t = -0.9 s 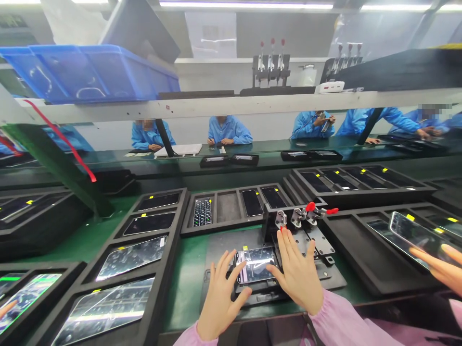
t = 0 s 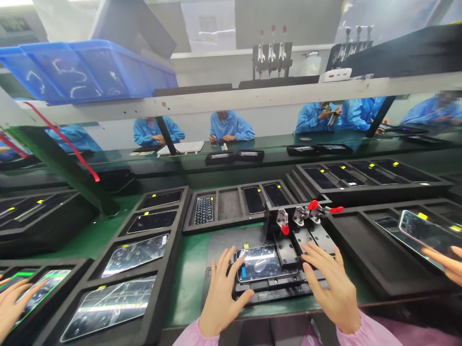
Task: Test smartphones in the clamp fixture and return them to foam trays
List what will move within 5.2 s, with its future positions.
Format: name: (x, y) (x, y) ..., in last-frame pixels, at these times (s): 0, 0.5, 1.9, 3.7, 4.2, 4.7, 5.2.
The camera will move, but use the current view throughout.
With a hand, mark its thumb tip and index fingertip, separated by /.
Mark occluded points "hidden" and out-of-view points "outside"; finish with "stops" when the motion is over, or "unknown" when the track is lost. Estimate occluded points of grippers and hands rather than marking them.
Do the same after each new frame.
smartphone with yellow sticker: (263, 262) (263, 262) (263, 262) (263, 262) (263, 262) (263, 261) (283, 260)
black sliding phone holder: (268, 283) (268, 283) (268, 283) (268, 283) (268, 283) (267, 281) (289, 279)
red-handled toggle clamp lever: (285, 230) (285, 230) (285, 230) (285, 230) (285, 230) (288, 199) (288, 199)
left hand: (248, 286)/(244, 259) (248, 282)/(241, 253) (232, 273)/(226, 250) (232, 273)/(228, 251) (225, 271)/(226, 252) (227, 269)/(228, 253) (249, 265)/(249, 246)
right hand: (307, 269)/(303, 260) (314, 283)/(309, 277) unknown

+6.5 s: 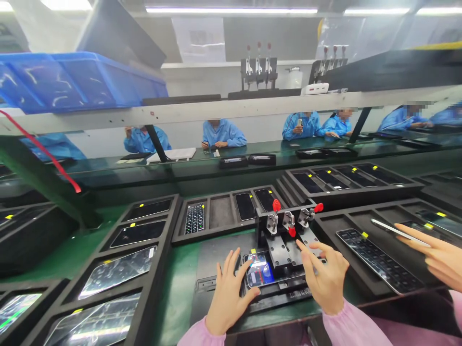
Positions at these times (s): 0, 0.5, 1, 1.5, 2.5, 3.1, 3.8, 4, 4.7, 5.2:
smartphone with yellow sticker: (269, 268) (269, 268) (269, 268) (269, 268) (269, 268) (269, 268) (288, 267) stops
black sliding phone holder: (274, 287) (274, 287) (274, 287) (274, 287) (274, 287) (274, 287) (294, 282) stops
red-handled toggle clamp lever: (292, 232) (292, 232) (292, 232) (292, 232) (292, 232) (295, 236) (301, 211) stops
red-handled toggle clamp lever: (318, 208) (318, 208) (318, 208) (318, 208) (318, 208) (318, 208) (317, 214) (311, 228) stops
left hand: (254, 287)/(251, 260) (261, 309)/(254, 267) (261, 312)/(255, 270) (262, 312)/(255, 273) (242, 281)/(243, 263) (236, 278)/(238, 266) (251, 271)/(248, 255) (252, 271)/(250, 255) (257, 275)/(252, 249) (253, 274)/(253, 256)
right hand: (306, 253)/(301, 242) (325, 272)/(321, 265) (327, 277)/(323, 271) (324, 277)/(321, 272) (306, 243)/(306, 235) (295, 236)/(304, 246) (319, 223)/(311, 218) (309, 254)/(307, 232) (366, 271)/(353, 261) (338, 295)/(329, 281)

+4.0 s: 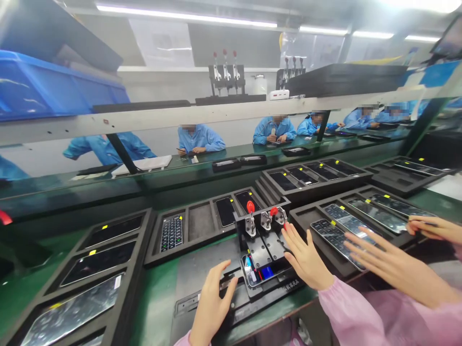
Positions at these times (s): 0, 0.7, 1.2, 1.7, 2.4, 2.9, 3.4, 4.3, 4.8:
smartphone with yellow sticker: (269, 267) (269, 267) (269, 267) (269, 267) (269, 267) (269, 267) (269, 267) (198, 298) (201, 297)
black sliding phone holder: (275, 281) (275, 281) (275, 281) (275, 281) (275, 281) (275, 281) (275, 281) (198, 325) (202, 324)
red-handled toggle clamp lever: (287, 226) (285, 225) (285, 225) (285, 225) (285, 225) (284, 224) (294, 215) stops
left hand: (233, 279)/(231, 263) (239, 282)/(233, 257) (236, 282)/(235, 263) (237, 282)/(236, 263) (237, 282)/(236, 264) (237, 280)/(241, 267) (234, 279)/(241, 266) (151, 323)/(153, 304) (150, 324)/(153, 305)
right hand: (287, 251)/(283, 230) (335, 258)/(325, 250) (315, 285)/(307, 274) (310, 285)/(303, 278) (306, 286)/(301, 282) (285, 227)/(292, 216) (302, 222)/(308, 216) (215, 297)/(213, 280) (223, 274)/(221, 259)

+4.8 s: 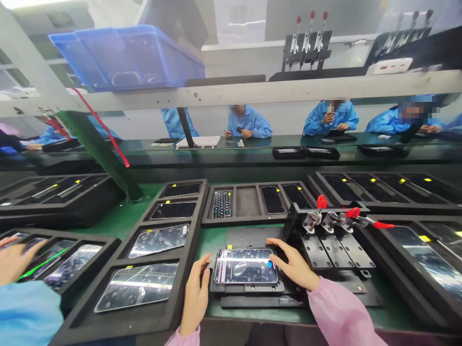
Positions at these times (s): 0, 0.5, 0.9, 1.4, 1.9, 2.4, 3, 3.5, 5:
left hand: (208, 269)/(209, 256) (209, 269)/(210, 256) (208, 269)/(209, 256) (208, 269)/(210, 257) (207, 269)/(209, 256) (207, 269)/(209, 257) (207, 267)/(209, 256) (211, 269)/(213, 257) (247, 259)/(250, 263)
right hand: (272, 256)/(269, 241) (270, 262)/(264, 246) (270, 261)/(263, 246) (269, 260)/(265, 238) (265, 264)/(260, 242) (267, 258)/(263, 237) (266, 262)/(260, 241) (277, 250)/(271, 238) (307, 293)/(305, 276)

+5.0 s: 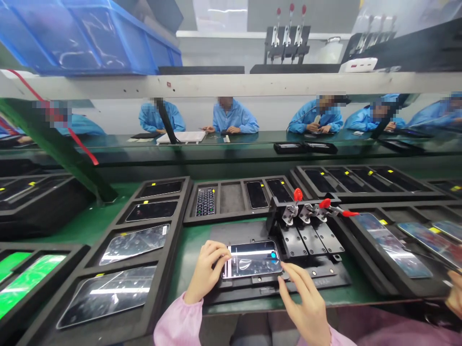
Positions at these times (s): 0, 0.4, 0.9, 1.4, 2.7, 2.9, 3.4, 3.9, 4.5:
smartphone with yellow sticker: (252, 259) (252, 259) (252, 259) (276, 257) (267, 257) stops
black sliding phone holder: (253, 280) (253, 280) (254, 279) (280, 276) (271, 276) stops
red-handled toggle clamp lever: (298, 195) (298, 195) (298, 195) (298, 195) (298, 195) (298, 195) (296, 199) (292, 225) (296, 226)
left hand: (228, 255)/(231, 259) (216, 250)/(217, 237) (218, 259)/(217, 241) (244, 264)/(245, 244) (258, 291)/(247, 260) (259, 278)/(245, 258) (244, 265)/(238, 244) (239, 269)/(240, 248) (238, 260)/(244, 242)
right hand: (284, 282)/(283, 267) (271, 282)/(265, 274) (259, 291)/(257, 289) (270, 290)/(269, 288) (272, 286)/(272, 285) (264, 297)/(263, 288) (297, 207)/(295, 207) (291, 245)/(290, 226) (325, 283)/(317, 267)

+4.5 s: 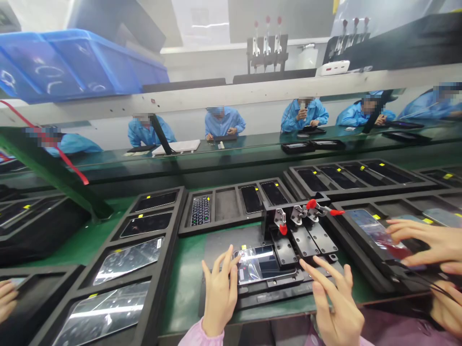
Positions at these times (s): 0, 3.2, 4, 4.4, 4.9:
red-handled toggle clamp lever: (283, 230) (283, 230) (283, 230) (282, 229) (289, 201)
left hand: (232, 269)/(237, 250) (235, 258)/(229, 240) (233, 261)/(224, 243) (234, 260)/(225, 242) (235, 258)/(228, 242)
right hand: (316, 287)/(307, 270) (370, 264)/(351, 256) (284, 233)/(287, 230) (283, 232)/(289, 235) (314, 226)/(309, 229)

